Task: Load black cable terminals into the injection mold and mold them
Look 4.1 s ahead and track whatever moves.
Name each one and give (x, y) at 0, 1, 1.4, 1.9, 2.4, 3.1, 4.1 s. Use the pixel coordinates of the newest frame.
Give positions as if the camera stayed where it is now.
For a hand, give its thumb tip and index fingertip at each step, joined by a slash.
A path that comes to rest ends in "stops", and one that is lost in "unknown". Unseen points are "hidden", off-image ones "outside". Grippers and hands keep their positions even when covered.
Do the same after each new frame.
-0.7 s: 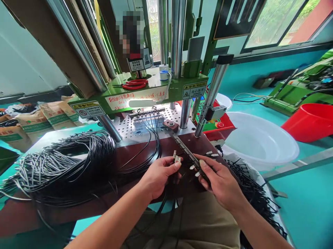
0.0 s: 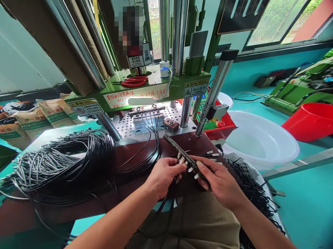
slotted metal fixture bar: (186, 156) (187, 156) (186, 157) (186, 157) (188, 156) (187, 157) (198, 159)
left hand: (190, 166)/(186, 168) (186, 159)/(178, 162) (186, 160)/(179, 163) (187, 160)/(180, 162) (176, 152)/(171, 154) (182, 156)/(175, 159) (183, 149)/(180, 158)
right hand: (196, 162)/(188, 157) (197, 163)/(189, 157) (197, 163)/(188, 157) (196, 164)/(187, 158) (199, 162)/(191, 156) (197, 162)/(188, 157) (208, 164)/(199, 158)

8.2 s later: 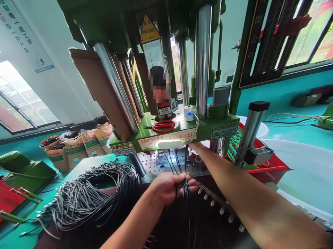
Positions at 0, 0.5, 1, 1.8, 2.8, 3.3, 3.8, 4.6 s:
slotted metal fixture bar: (219, 201) (219, 201) (219, 201) (220, 194) hidden hidden hidden hidden
slotted metal fixture bar: hidden (175, 165) (181, 172) (179, 171) (179, 171) hidden hidden hidden
bunch of black cables with metal terminals: (200, 232) (200, 232) (200, 232) (212, 235) (184, 192) (182, 195) stops
bunch of black cables with metal terminals: (184, 185) (67, 190) (100, 180) hidden hidden hidden hidden hidden
left hand: (185, 175)/(188, 173) (79, 176)/(91, 172) (111, 161)/(105, 172) (166, 184)/(168, 180) unknown

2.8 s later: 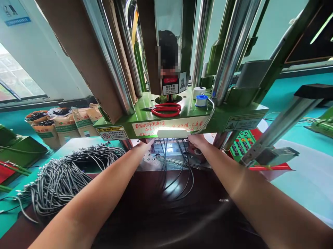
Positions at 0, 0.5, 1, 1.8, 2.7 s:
bunch of black cables with metal terminals: (177, 181) (175, 185) stops
right hand: (183, 131)/(182, 125) (177, 143)/(176, 140) unknown

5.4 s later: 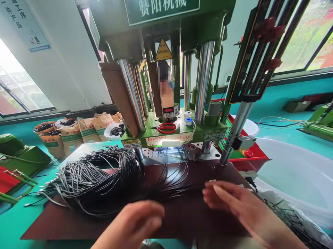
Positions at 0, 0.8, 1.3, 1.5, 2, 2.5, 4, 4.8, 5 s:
bunch of black cables with metal terminals: (180, 191) (180, 191) (170, 195) (173, 192) (166, 187) (165, 189) outside (190, 240) (188, 240)
left hand: (158, 204)/(162, 199) (161, 173)/(164, 167) (158, 204)/(158, 188) (157, 198)/(159, 195) (158, 189)/(158, 193) (158, 194)/(158, 192) (219, 202)/(222, 207) (203, 189)/(200, 189) (201, 190)/(196, 188)
right hand: (213, 183)/(204, 179) (177, 161)/(170, 164) (179, 196)/(172, 179) (192, 195)/(187, 185) (173, 190)/(172, 183) (171, 187)/(172, 189) (219, 187)/(218, 189) (191, 161)/(189, 157) (193, 166)/(193, 167)

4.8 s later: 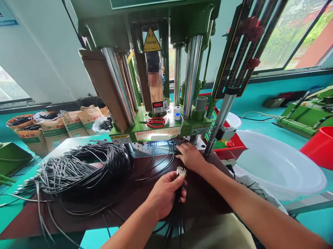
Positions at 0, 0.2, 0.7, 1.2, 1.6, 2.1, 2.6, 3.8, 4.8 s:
slotted metal fixture bar: hidden hidden (197, 170) (196, 168) (194, 168) (197, 170) (195, 170) (199, 180) (202, 182)
bunch of black cables with metal terminals: (173, 221) (172, 222) (169, 224) (175, 225) (173, 228) (173, 230) stops
left hand: (186, 176)/(185, 177) (185, 178)/(181, 176) (196, 180)/(189, 184) (203, 187)/(198, 194) (203, 188)/(199, 196) (198, 184)/(191, 184) (201, 186)/(194, 189) (199, 184)/(192, 184) (195, 181)/(189, 181)
right hand: (178, 153)/(177, 149) (180, 157)/(180, 158) (203, 172)/(193, 170) (202, 172)/(193, 166) (199, 174)/(193, 168) (205, 175)/(197, 168) (202, 177)/(195, 170) (203, 179)/(194, 173) (205, 183)/(197, 177)

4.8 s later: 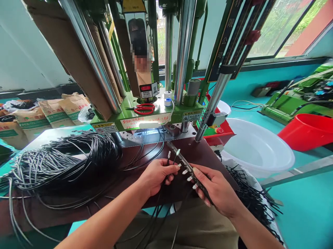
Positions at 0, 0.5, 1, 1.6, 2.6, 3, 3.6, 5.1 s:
slotted metal fixture bar: (189, 169) (188, 169) (197, 171) (195, 170) (198, 172) (195, 173) (192, 174) (186, 164)
bunch of black cables with metal terminals: (160, 217) (160, 216) (160, 217) (161, 217) (160, 219) (160, 219) (160, 221) (173, 189)
left hand: (183, 168)/(177, 169) (184, 165)/(179, 168) (177, 156)/(177, 157) (182, 165)/(181, 166) (177, 157)/(176, 159) (181, 160)/(178, 166) (182, 161)/(175, 169) (164, 144)/(165, 137)
right hand: (193, 169)/(185, 163) (193, 169)/(185, 163) (201, 170)/(193, 163) (199, 170)/(191, 164) (203, 173)/(195, 166) (200, 174)/(193, 168) (197, 177)/(190, 171) (197, 168)/(191, 163)

